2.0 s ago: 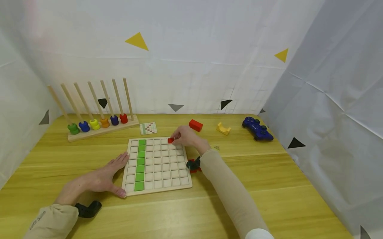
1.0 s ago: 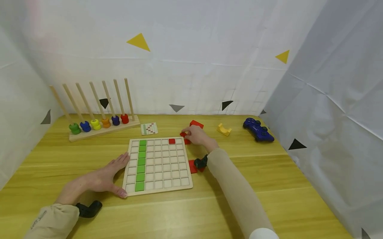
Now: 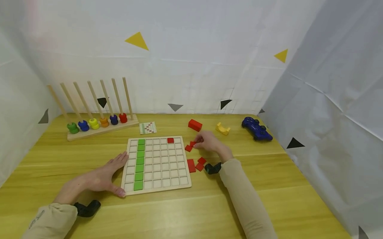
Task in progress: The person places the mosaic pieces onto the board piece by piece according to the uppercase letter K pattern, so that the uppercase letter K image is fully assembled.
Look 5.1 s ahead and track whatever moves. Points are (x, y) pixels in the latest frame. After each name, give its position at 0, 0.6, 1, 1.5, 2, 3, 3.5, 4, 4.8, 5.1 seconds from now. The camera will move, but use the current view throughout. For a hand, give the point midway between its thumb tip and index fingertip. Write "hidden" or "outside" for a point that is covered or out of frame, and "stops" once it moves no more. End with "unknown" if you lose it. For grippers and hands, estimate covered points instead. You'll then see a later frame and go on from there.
red square mosaic tile: (193, 143) (184, 139) (170, 138) (163, 145) stops
right hand: (198, 145) (190, 140) (176, 140) (169, 146) (169, 147) (169, 147) (169, 147) (175, 142) (196, 141) (195, 146)

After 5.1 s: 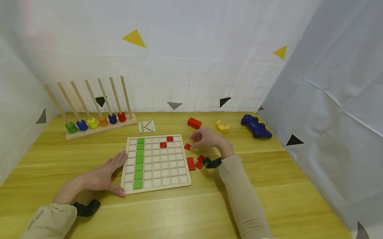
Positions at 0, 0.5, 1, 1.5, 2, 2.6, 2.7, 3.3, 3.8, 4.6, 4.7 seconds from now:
red square mosaic tile: (188, 147) (188, 146) (188, 146) (187, 147) (187, 146) (179, 142) (176, 142) (157, 149) stops
right hand: (194, 144) (192, 148) (193, 147) (193, 148) (193, 148) (185, 143) (182, 143) (163, 152) stops

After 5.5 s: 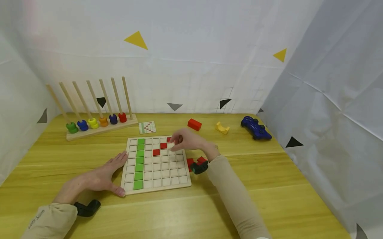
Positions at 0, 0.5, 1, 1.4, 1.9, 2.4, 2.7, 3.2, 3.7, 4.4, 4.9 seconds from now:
red square mosaic tile: (202, 159) (202, 159) (201, 160) (201, 159) (201, 157) (198, 154) (186, 150) (153, 154) (149, 160) stops
right hand: (175, 147) (200, 153) (205, 159) (206, 159) (207, 158) (203, 156) (191, 153) (160, 156) (155, 161) stops

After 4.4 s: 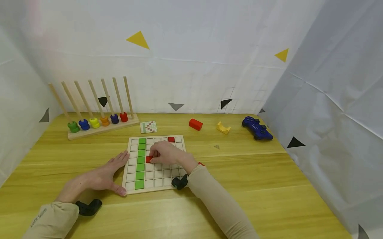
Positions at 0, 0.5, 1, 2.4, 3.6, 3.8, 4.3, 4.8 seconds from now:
red square mosaic tile: hidden hidden hidden (200, 166) (201, 159) (201, 159) (201, 157) (192, 154)
right hand: (155, 161) (154, 161) (154, 159) (203, 166) (207, 161) (206, 161) (207, 159) (197, 157)

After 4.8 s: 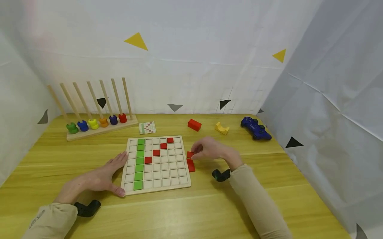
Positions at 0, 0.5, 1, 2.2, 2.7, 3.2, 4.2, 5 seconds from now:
red square mosaic tile: (190, 155) (165, 158) (158, 165) stops
right hand: (195, 157) (172, 160) (163, 166) (162, 167) (163, 167) (166, 162) (195, 161) (195, 162)

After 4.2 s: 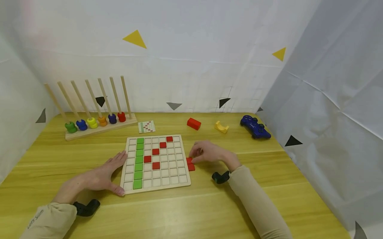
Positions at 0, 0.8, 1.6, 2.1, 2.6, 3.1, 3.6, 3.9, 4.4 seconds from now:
red square mosaic tile: (190, 161) (190, 160) (190, 161) (185, 158) (170, 170) (168, 175) (166, 174) stops
right hand: (194, 160) (195, 161) (196, 162) (191, 160) (176, 171) (174, 176) (173, 176) (171, 174) (170, 173)

